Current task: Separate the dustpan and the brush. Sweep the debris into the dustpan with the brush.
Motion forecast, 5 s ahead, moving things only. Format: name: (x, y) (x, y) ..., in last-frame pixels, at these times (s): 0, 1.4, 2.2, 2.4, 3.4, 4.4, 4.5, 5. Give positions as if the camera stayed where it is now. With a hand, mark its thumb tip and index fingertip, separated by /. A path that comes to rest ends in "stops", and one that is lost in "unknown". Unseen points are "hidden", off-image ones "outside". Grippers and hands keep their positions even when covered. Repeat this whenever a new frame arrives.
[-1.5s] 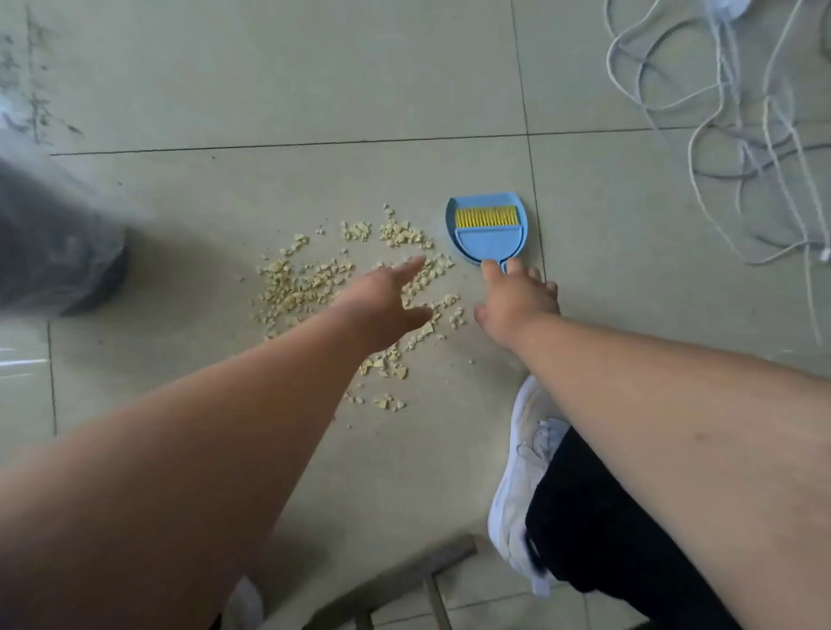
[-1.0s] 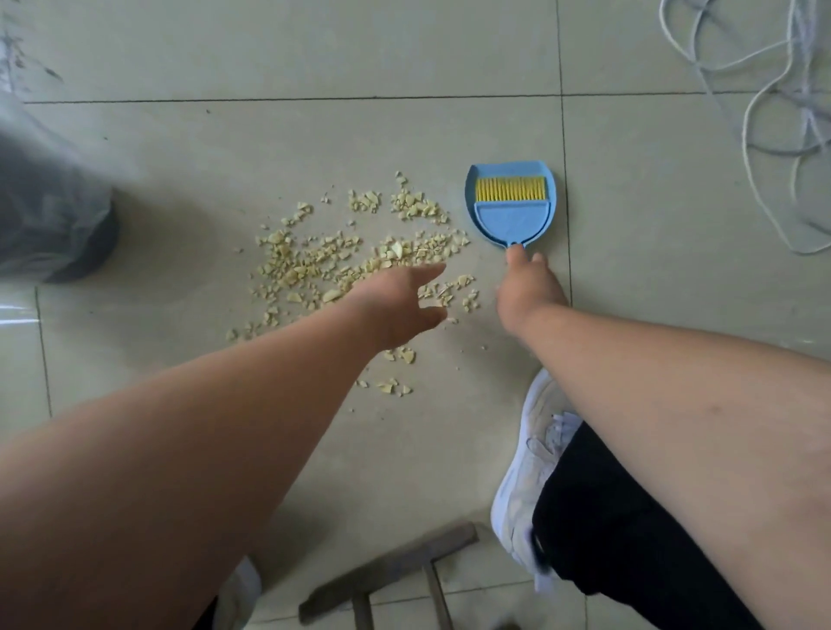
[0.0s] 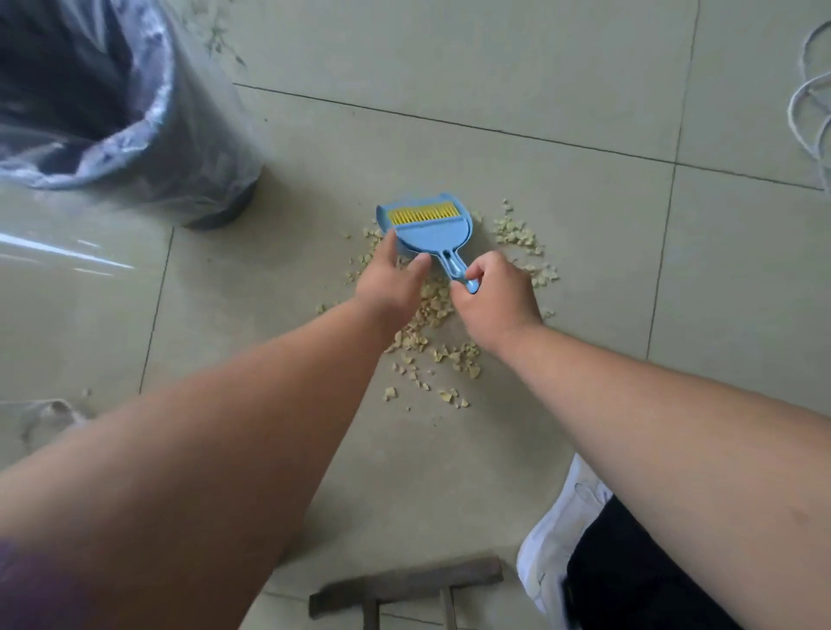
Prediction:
small blue dustpan: (425, 226) (387, 263) (369, 274) (358, 266) (268, 271) (231, 305) (234, 305) (273, 357)
blue hand brush with yellow bristles: (428, 227) (386, 267) (389, 273) (404, 262) (371, 299) (345, 329) (360, 323) (364, 352)
left hand: (423, 253)/(414, 229) (381, 302)/(380, 269) (357, 295)/(359, 263) (337, 289)/(345, 263) (242, 320)/(247, 297) (182, 338)/(190, 331) (186, 338)/(193, 333) (217, 369)/(234, 370)
right hand: (458, 281)/(469, 279) (353, 350)/(390, 248) (399, 320)/(391, 259) (419, 299)/(401, 257) (390, 323)/(393, 309) (366, 330)/(368, 330) (382, 324)/(382, 324) (385, 354)/(388, 346)

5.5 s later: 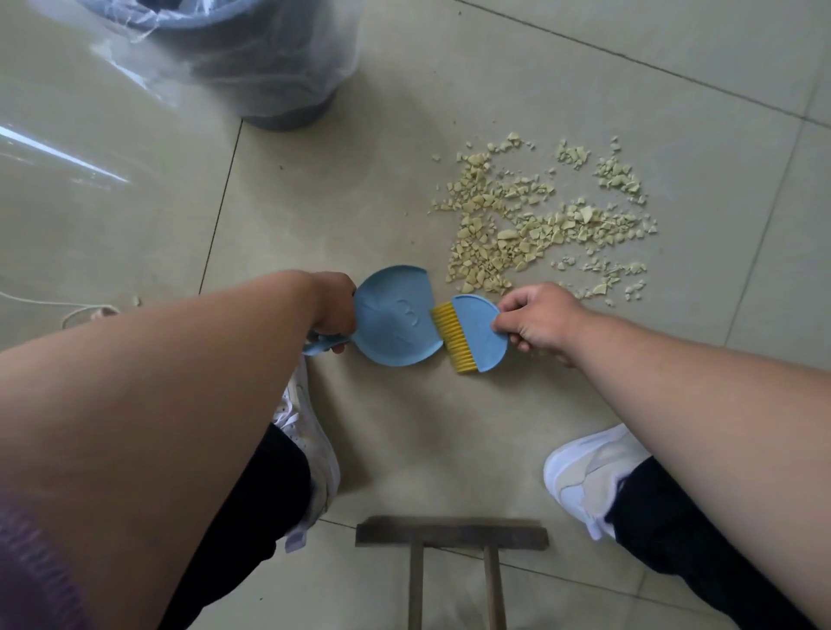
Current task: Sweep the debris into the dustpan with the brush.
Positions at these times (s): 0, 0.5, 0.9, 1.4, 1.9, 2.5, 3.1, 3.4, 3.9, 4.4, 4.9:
small blue dustpan: (395, 316) (406, 304) (375, 308) (390, 296) (405, 293) (437, 319) (430, 326) (415, 300) (384, 253) (366, 225) (370, 211)
blue hand brush with yellow bristles: (471, 333) (507, 296) (475, 314) (474, 281) (503, 276) (522, 323) (531, 320) (499, 315) (496, 254) (452, 218) (452, 198)
pale yellow debris flakes: (535, 231) (554, 222) (547, 224) (549, 213) (565, 216) (569, 218) (582, 222) (563, 223) (529, 189) (500, 177) (497, 250)
left hand: (324, 338)/(332, 351) (350, 318)/(355, 329) (322, 311)/(325, 327) (331, 313)/(335, 323) (346, 316)/(351, 325) (383, 326)/(390, 329) (377, 333)/(382, 340) (357, 314)/(363, 322) (335, 262)/(338, 266) (317, 242)/(318, 224) (328, 219)/(325, 203)
right hand: (498, 331)/(498, 325) (535, 294)/(535, 288) (503, 311)/(502, 307) (500, 277)/(501, 273) (532, 279)/(530, 272) (549, 315)/(549, 306) (565, 311)/(563, 302) (523, 307)/(522, 298) (524, 247)/(526, 240) (475, 222)/(485, 213) (479, 198)/(486, 197)

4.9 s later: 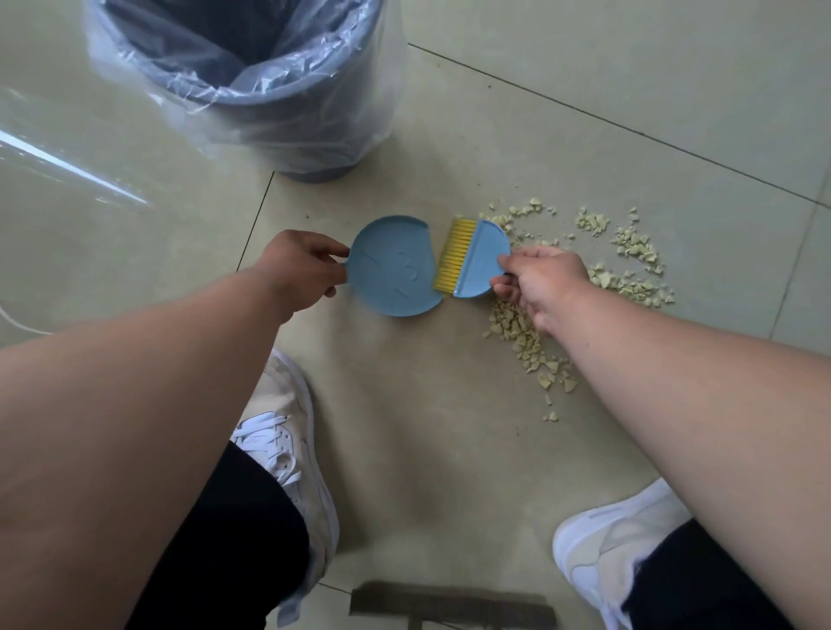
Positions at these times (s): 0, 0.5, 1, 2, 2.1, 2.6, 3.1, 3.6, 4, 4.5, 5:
small blue dustpan: (392, 266) (420, 272) (406, 220) (422, 236) (429, 219) (445, 214) (459, 235) (498, 187) (515, 176) (533, 178) (510, 177)
blue hand brush with yellow bristles: (474, 258) (521, 268) (496, 215) (556, 243) (567, 230) (586, 214) (580, 267) (694, 194) (758, 181) (688, 214) (594, 236)
pale yellow debris flakes: (527, 330) (535, 328) (527, 318) (530, 306) (533, 304) (535, 303) (529, 306) (556, 297) (556, 294) (556, 294) (543, 299)
left hand: (350, 272)/(348, 255) (376, 275)/(376, 256) (369, 233)/(362, 217) (386, 246)/(376, 230) (390, 235)/(383, 219) (397, 240)/(398, 218) (407, 259)/(409, 235) (441, 207)/(449, 192) (460, 190)/(468, 178) (479, 195)/(488, 178) (455, 197)/(464, 179)
right hand: (501, 261)/(508, 260) (550, 279)/(557, 278) (516, 239)/(518, 238) (575, 275)/(571, 280) (582, 260)/(577, 266) (597, 244)/(581, 251) (584, 296)/(565, 302) (705, 222)/(706, 226) (779, 190)/(778, 197) (694, 237)/(682, 227) (595, 263)/(599, 223)

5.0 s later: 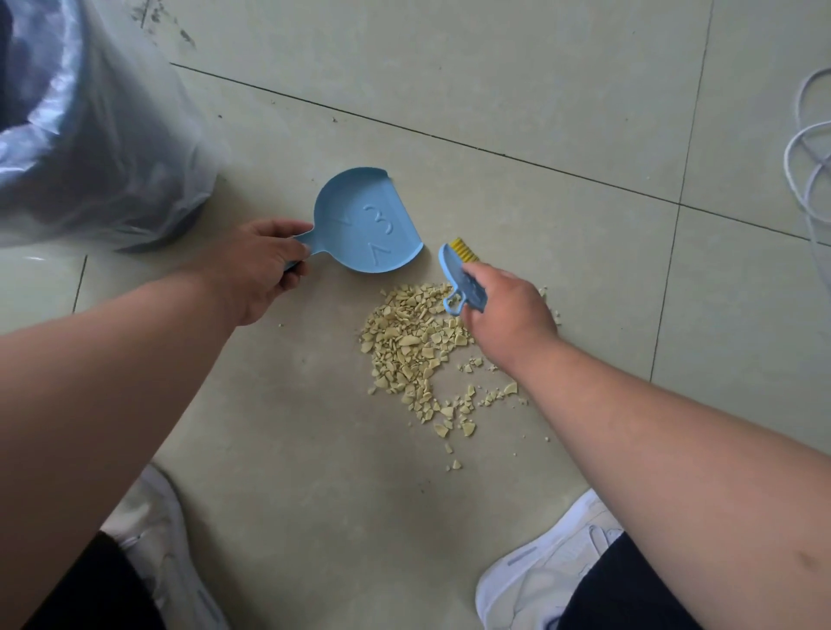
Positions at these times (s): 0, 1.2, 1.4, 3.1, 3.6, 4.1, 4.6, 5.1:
small blue dustpan: (365, 222) (316, 269) (304, 278) (315, 308) (313, 312) (299, 331) (306, 330) (302, 324)
blue hand brush with yellow bristles: (462, 274) (494, 305) (526, 300) (524, 371) (580, 379) (626, 376) (522, 349) (603, 423)
left hand: (307, 251)/(313, 230) (258, 287)/(263, 270) (244, 291)/(248, 274) (256, 315)/(258, 314) (231, 311)/(250, 301) (227, 357)/(241, 336) (206, 400)/(235, 352) (216, 324)/(234, 316)
right hand: (466, 303)/(466, 260) (513, 333)/(494, 295) (544, 330)/(531, 300) (520, 399)/(527, 369) (582, 410)/(578, 392) (625, 404)/(632, 389) (532, 367)/(530, 358) (603, 451)/(606, 438)

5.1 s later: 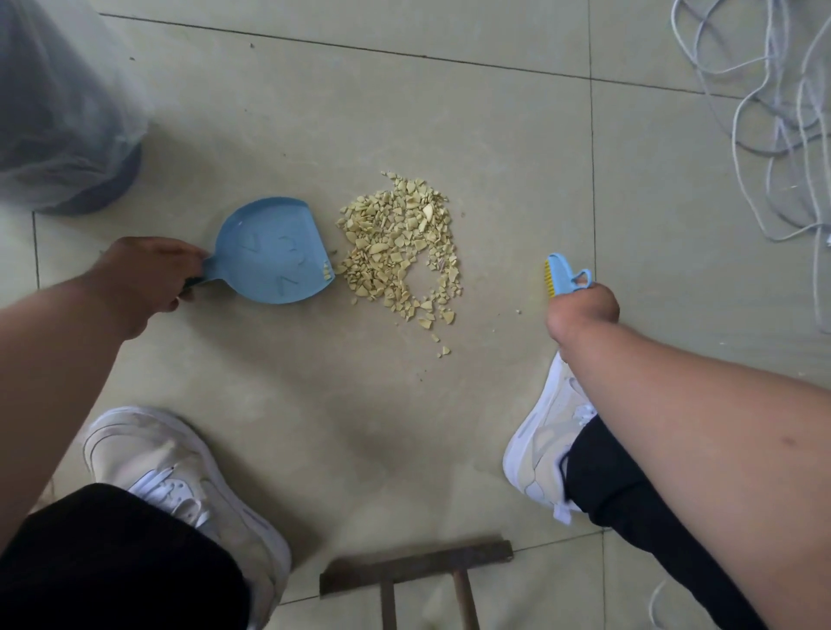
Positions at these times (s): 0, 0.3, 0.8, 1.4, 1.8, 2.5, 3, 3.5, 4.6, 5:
small blue dustpan: (271, 252) (265, 257) (269, 255) (272, 263) (271, 266) (257, 251) (257, 258) (228, 258) (251, 234) (245, 219)
blue hand brush with yellow bristles: (560, 278) (523, 284) (502, 245) (437, 347) (428, 276) (382, 288) (400, 249) (345, 241) (346, 188) (395, 200)
pale yellow debris flakes: (400, 248) (401, 247) (395, 248) (393, 243) (384, 226) (372, 213) (358, 209) (351, 202) (375, 176) (359, 237)
left hand: (187, 264)/(203, 254) (193, 276)/(197, 266) (187, 269)/(204, 259) (193, 293)/(206, 271) (195, 296)/(207, 277) (146, 297)/(178, 282) (158, 296)/(185, 288) (158, 269)/(161, 263) (175, 258)/(190, 266) (172, 244)/(184, 252)
right hand: (563, 300)/(564, 291) (522, 303)/(527, 299) (503, 255)/(508, 252) (446, 340)/(451, 328) (443, 267)/(450, 257) (395, 285)/(400, 275) (414, 247)/(423, 243) (343, 247)/(350, 258) (343, 195)/(353, 208) (397, 216)/(398, 224)

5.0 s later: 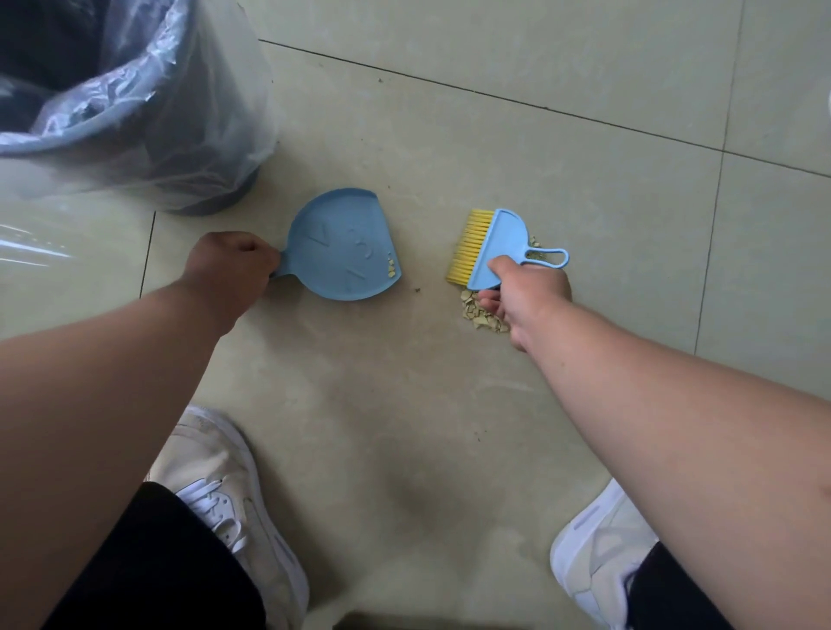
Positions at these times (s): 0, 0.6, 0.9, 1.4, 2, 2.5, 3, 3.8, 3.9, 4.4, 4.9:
small blue dustpan: (341, 244) (318, 234) (344, 221) (383, 237) (401, 260) (410, 267) (410, 268) (393, 249) (393, 249) (386, 251) (383, 283)
blue hand brush with yellow bristles: (492, 249) (425, 286) (494, 249) (592, 246) (554, 248) (518, 250) (460, 244) (490, 212) (471, 216) (462, 219) (574, 302)
pale yellow debris flakes: (483, 309) (525, 288) (525, 288) (525, 288) (544, 270) (519, 270) (483, 274) (480, 257) (471, 254) (437, 257) (458, 299)
left hand: (271, 259)/(280, 268) (251, 253)/(256, 263) (278, 241)/(281, 255) (339, 246)/(333, 249) (354, 264)/(350, 264) (362, 269)/(360, 271) (363, 271)/(361, 272) (343, 257)/(343, 260) (344, 257)/(343, 260) (338, 259)/(338, 259) (337, 283)/(335, 278)
right hand: (491, 265)/(490, 273) (434, 299)/(434, 312) (499, 264)/(500, 274) (604, 259)/(602, 268) (566, 265)/(570, 280) (530, 268)/(535, 284) (473, 266)/(478, 276) (509, 225)/(499, 232) (489, 229)/(479, 235) (481, 231)/(474, 244) (576, 322)/(577, 318)

